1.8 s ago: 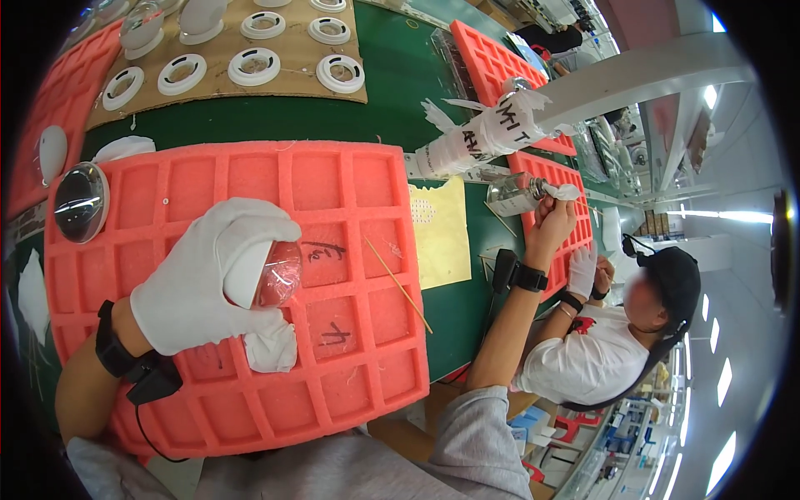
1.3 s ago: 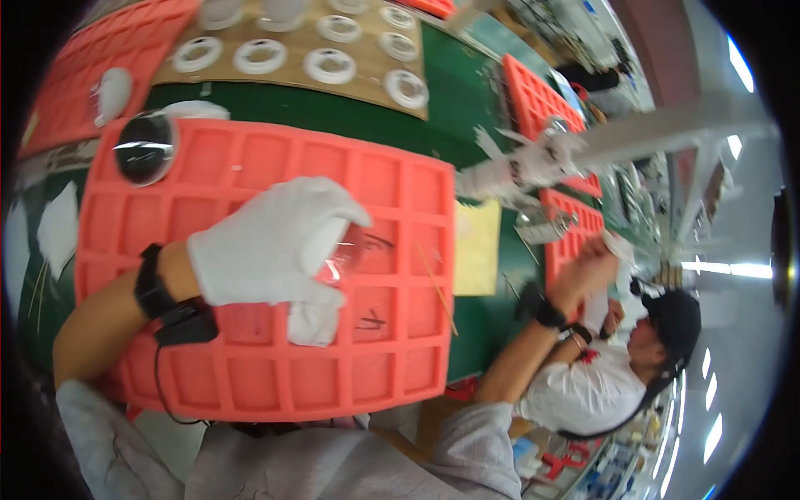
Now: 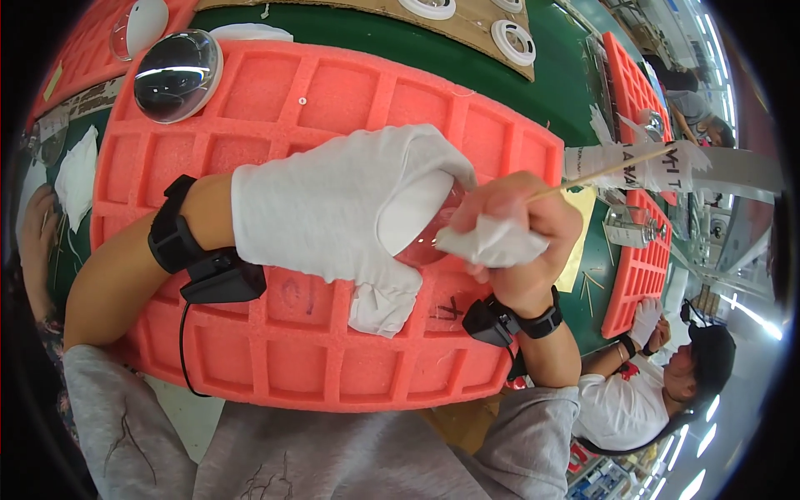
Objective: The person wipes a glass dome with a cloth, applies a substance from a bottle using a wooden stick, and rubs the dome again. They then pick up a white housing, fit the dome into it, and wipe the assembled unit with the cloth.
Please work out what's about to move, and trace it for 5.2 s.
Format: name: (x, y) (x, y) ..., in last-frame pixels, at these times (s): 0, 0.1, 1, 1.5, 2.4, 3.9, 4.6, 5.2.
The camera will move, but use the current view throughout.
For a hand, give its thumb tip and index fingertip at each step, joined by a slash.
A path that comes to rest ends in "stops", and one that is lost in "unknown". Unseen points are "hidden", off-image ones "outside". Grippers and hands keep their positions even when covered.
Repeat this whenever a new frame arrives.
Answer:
glass dome in white housing: (420, 219) (419, 220) (422, 221) (424, 219) (439, 216) (420, 203) (422, 194) (428, 195)
white wiping cloth: (492, 242) (515, 200) (517, 215) (498, 257) (505, 259) (465, 234) (455, 247) (439, 252)
thin wooden stick: (598, 172) (600, 155) (595, 176) (593, 204) (613, 215) (567, 154) (458, 163) (466, 165)
left hand: (406, 273)/(452, 188) (405, 273)/(451, 186) (406, 267)/(455, 184) (409, 271)/(463, 185) (414, 263)/(449, 192) (418, 258)/(459, 190) (447, 236)/(434, 165) (449, 254)/(451, 158)
right hand: (505, 200)/(494, 183) (506, 205)/(498, 183) (511, 196)/(501, 193) (498, 210)/(490, 209) (513, 210)/(482, 218) (570, 154)/(521, 135) (473, 136)/(411, 119) (476, 135)/(410, 125)

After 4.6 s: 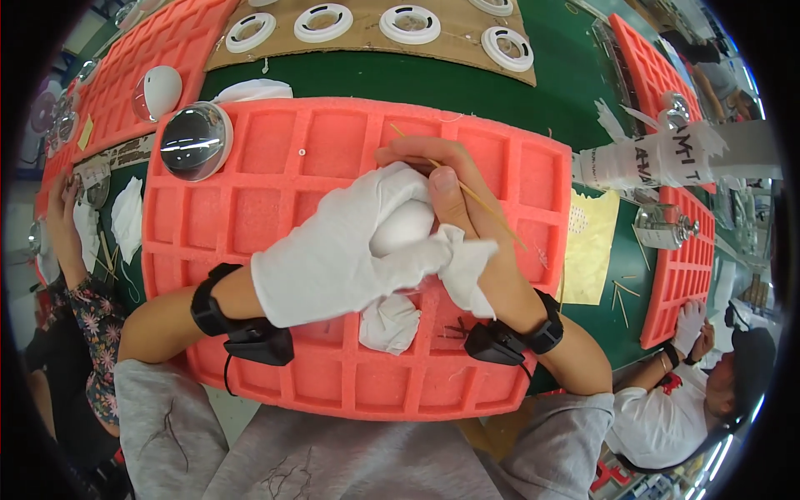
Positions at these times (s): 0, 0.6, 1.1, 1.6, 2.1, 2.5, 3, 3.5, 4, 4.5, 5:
glass dome in white housing: (405, 227) (408, 229) (404, 249) (396, 248) (413, 262) (393, 248) (424, 260) (419, 256) (413, 257) (417, 262) (419, 263)
white wiping cloth: (464, 267) (447, 274) (438, 299) (435, 287) (485, 221) (386, 149) (400, 161) stops
thin wooden stick: (460, 185) (467, 188) (460, 188) (464, 188) (475, 179) (554, 238) (529, 285) (443, 272) stops
left hand: (437, 263)/(426, 194) (441, 279)/(437, 186) (426, 289)/(440, 207) (406, 289)/(431, 206) (440, 244)/(452, 218) (368, 159)/(389, 121) (409, 279)/(454, 214) (416, 299)/(450, 232) (418, 299)/(449, 246) stops
right hand: (445, 166)/(395, 156) (445, 166)/(391, 163) (441, 170)/(387, 166) (441, 166)/(392, 168) (438, 179)/(405, 155) (514, 271)/(570, 109) (556, 273)/(558, 194) (461, 273)/(464, 277) (442, 276)/(460, 283) (444, 278)/(459, 293) (443, 280)/(462, 296)

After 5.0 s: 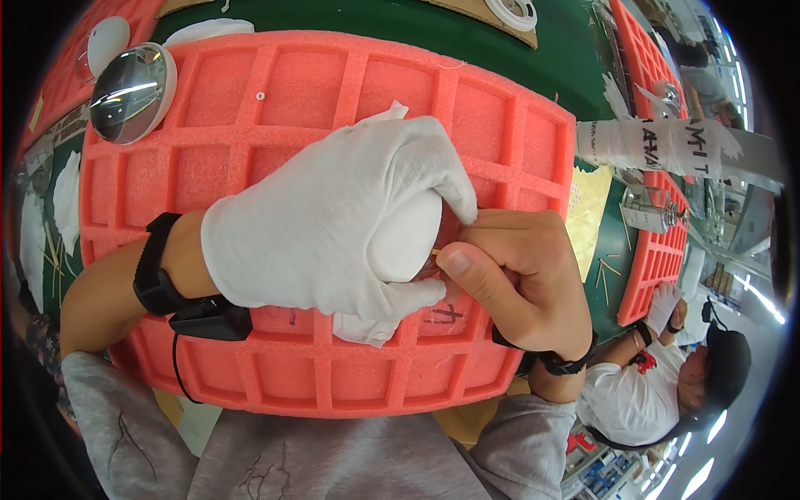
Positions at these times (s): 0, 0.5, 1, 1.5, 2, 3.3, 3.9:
glass dome in white housing: (412, 237) (410, 233) (411, 231) (407, 231) (408, 230) (448, 216) (448, 209)
thin wooden stick: (435, 251) (433, 248) (438, 246) (439, 235) (431, 250) hidden hidden
left hand: (414, 277)/(449, 214) (412, 275)/(448, 211) (414, 271)/(450, 210) (408, 271)/(449, 209) (407, 274)/(444, 211) (451, 270)/(462, 211) (447, 274)/(464, 208)
right hand: (442, 259)/(460, 277) (441, 257)/(460, 275) (441, 255)/(464, 274) (435, 258)/(470, 285) (439, 247)/(463, 277) (469, 230)/(507, 264) (469, 231)/(508, 268)

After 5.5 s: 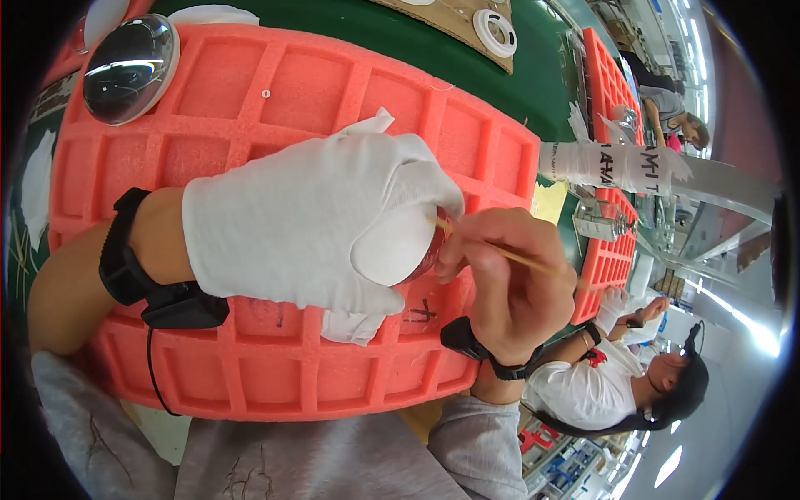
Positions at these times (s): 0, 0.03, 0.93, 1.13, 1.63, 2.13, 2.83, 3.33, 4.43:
glass dome in white housing: (400, 244) (400, 245) (404, 240) (404, 238) (398, 234) (395, 235) (390, 230) stops
thin wooden stick: (531, 264) (556, 268) (551, 273) (551, 263) (552, 259) (561, 281) (565, 276) (565, 271) (559, 281)
left hand: (378, 293)/(427, 215) (377, 292)/(427, 214) (373, 287)/(431, 211) (377, 291)/(432, 206) (378, 284)/(437, 204) (385, 287)/(436, 205) (383, 266)/(438, 201) (379, 268)/(439, 201) (376, 276)/(434, 202)
right hand: (480, 243)/(475, 227) (481, 245)/(478, 228) (436, 250)/(459, 235) (434, 248)/(454, 232) (460, 226)/(456, 218) (447, 231)/(447, 224) (430, 241)/(437, 235) (430, 237)/(440, 228) (426, 247)/(435, 241)

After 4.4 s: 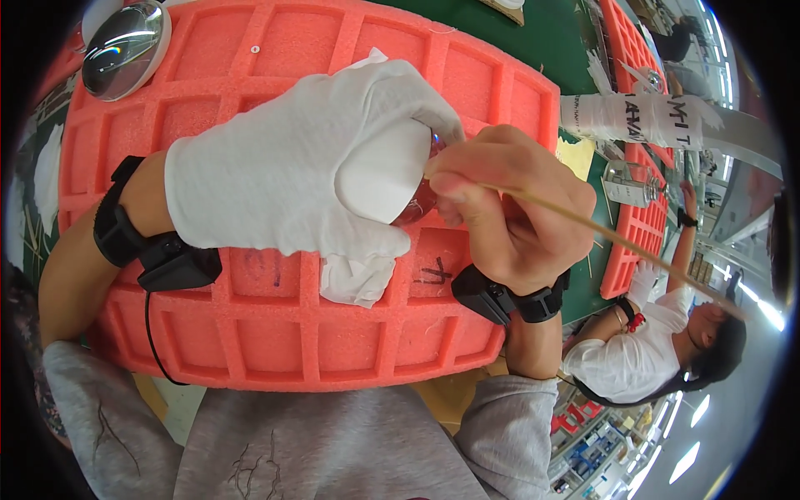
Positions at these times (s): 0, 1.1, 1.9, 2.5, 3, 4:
thin wooden stick: (588, 224) (606, 247) (612, 249) (608, 224) (625, 215) (618, 119)
left hand: (380, 228)/(439, 142) (384, 223)/(445, 139) (388, 228)/(443, 133) (388, 225)/(440, 135) (382, 226)/(438, 139) (380, 206)/(429, 124)
right hand: (428, 186)/(438, 178) (433, 178)/(438, 173) (438, 176)/(437, 167) (436, 177)/(436, 173) (441, 173)/(443, 164) (544, 84)/(508, 84)

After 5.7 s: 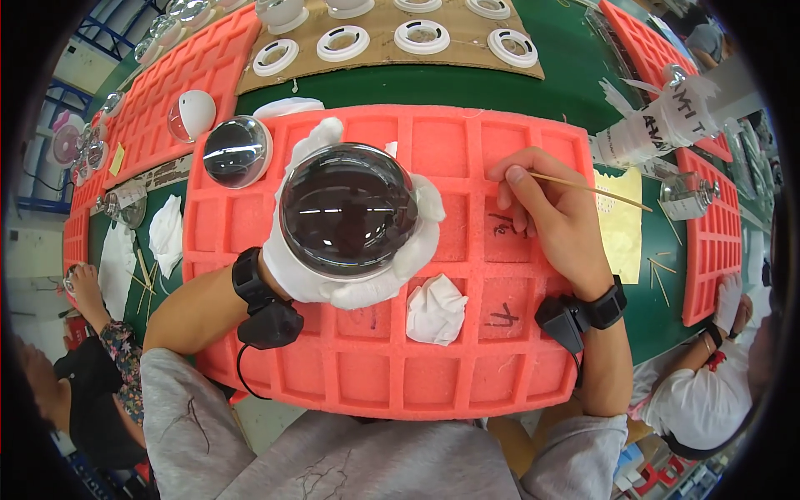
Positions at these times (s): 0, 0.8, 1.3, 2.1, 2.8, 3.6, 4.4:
glass dome in white housing: (348, 210) (364, 254) (365, 244) (379, 200) (437, 231) (456, 243) (460, 238)
crumpled white cloth: (436, 310) (436, 310) (436, 310) (507, 291) (506, 262) stops
thin wooden stick: (585, 187) (572, 209) (592, 308) stops
left hand: (323, 111)/(430, 180) (327, 140)/(448, 262) (342, 141)/(455, 260) (356, 116)/(428, 186) (478, 279)/(463, 211) (500, 266)/(475, 209) (484, 273)/(465, 201)
right hand: (511, 170)/(494, 179) (504, 183)/(488, 179) (517, 203)/(499, 186) (567, 279)/(571, 270) (747, 217)/(747, 215) (704, 210)/(719, 190) (703, 212)/(720, 190)

